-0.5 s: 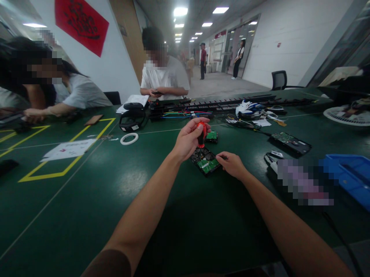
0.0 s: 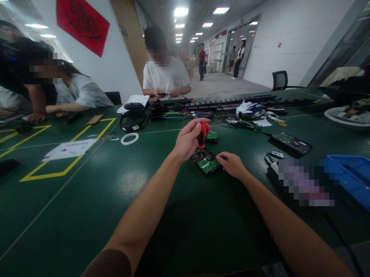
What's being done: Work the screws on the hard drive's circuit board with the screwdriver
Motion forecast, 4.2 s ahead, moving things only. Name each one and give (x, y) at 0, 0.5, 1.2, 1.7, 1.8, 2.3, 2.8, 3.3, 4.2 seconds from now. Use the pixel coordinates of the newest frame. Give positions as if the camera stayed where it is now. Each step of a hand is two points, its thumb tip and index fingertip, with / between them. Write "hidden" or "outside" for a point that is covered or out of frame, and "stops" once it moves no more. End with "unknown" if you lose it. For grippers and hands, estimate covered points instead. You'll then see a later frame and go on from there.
left hand: (202, 123)/(208, 121) (205, 124)/(202, 123) (204, 124)/(208, 124) (199, 124)/(201, 125) (200, 124)/(201, 125) (199, 124)/(201, 125) (200, 124)/(203, 124) (201, 124)/(202, 126) (205, 124)/(203, 123)

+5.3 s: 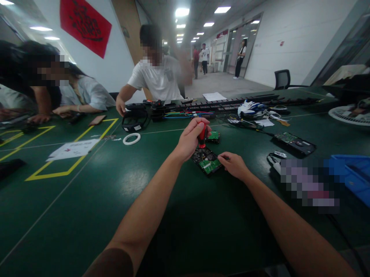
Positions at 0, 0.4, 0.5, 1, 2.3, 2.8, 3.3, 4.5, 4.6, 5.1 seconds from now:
left hand: (204, 123)/(208, 123) (206, 121)/(205, 129) (207, 122)/(204, 127) (210, 124)/(209, 129) (206, 121)/(201, 127) (205, 121)/(208, 124) (201, 121)/(202, 125) (211, 122)/(209, 125) (211, 122)/(209, 125) (197, 123)/(200, 121)

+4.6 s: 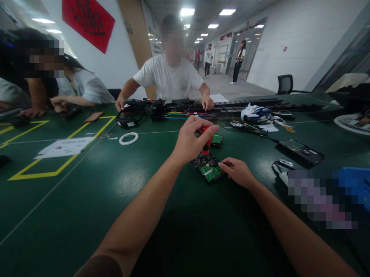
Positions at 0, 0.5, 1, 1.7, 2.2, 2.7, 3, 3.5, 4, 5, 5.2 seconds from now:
left hand: (217, 128)/(214, 130) (201, 127)/(204, 126) (208, 124)/(202, 128) (201, 125)/(206, 127) (211, 126)/(208, 130) (208, 126)/(207, 131) (207, 127)/(211, 130) (213, 127)/(205, 128) (204, 124)/(208, 128) (206, 125)/(209, 128) (203, 127)/(205, 128)

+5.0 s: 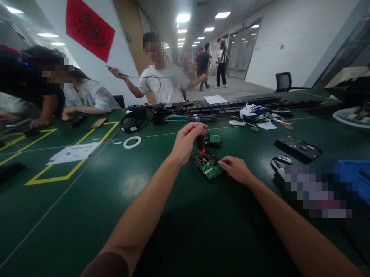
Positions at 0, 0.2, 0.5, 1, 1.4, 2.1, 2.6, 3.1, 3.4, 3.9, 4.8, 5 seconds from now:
left hand: (203, 126)/(206, 128) (200, 128)/(202, 129) (198, 128)/(198, 129) (197, 129)/(201, 131) (201, 130)/(201, 131) (200, 130)/(201, 129) (199, 129)/(203, 131) (198, 128)/(204, 130) (205, 128)/(205, 133) (205, 127)/(201, 132) (202, 126)/(200, 129) (205, 128)/(203, 128)

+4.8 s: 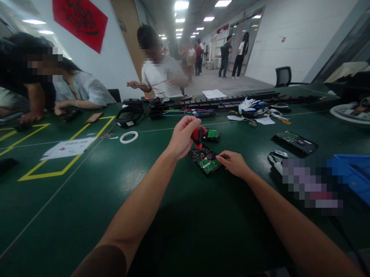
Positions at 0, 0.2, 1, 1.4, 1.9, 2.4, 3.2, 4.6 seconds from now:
left hand: (200, 119)/(197, 122) (202, 121)/(201, 121) (205, 120)/(206, 124) (204, 124)/(210, 121) (205, 132)/(209, 120) (205, 132)/(209, 120) (171, 143)/(172, 143) (214, 154)/(214, 157)

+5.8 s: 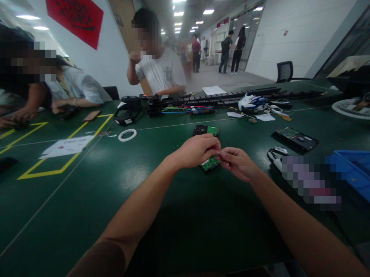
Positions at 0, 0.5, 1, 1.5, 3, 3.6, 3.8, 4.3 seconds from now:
red and black screwdriver: hidden (212, 151) (211, 148) (145, 167) (145, 167) hidden hidden hidden
hard drive with green circuit board: (209, 161) (209, 161) (209, 161) (209, 161) (209, 158) (211, 164) (209, 163) (200, 162)
left hand: (219, 151)/(218, 153) (221, 156)/(220, 158) (220, 159)/(217, 151) (195, 170)/(186, 167) (199, 175)/(203, 153) (206, 186)/(198, 150) (204, 184)/(198, 154) (202, 179)/(200, 158)
right hand: (221, 153)/(219, 155) (222, 158)/(220, 159) (221, 158)/(222, 160) (225, 148)/(226, 149) (227, 149)/(228, 151) (230, 156)/(230, 157) (229, 152)/(229, 153) (204, 148)/(204, 150)

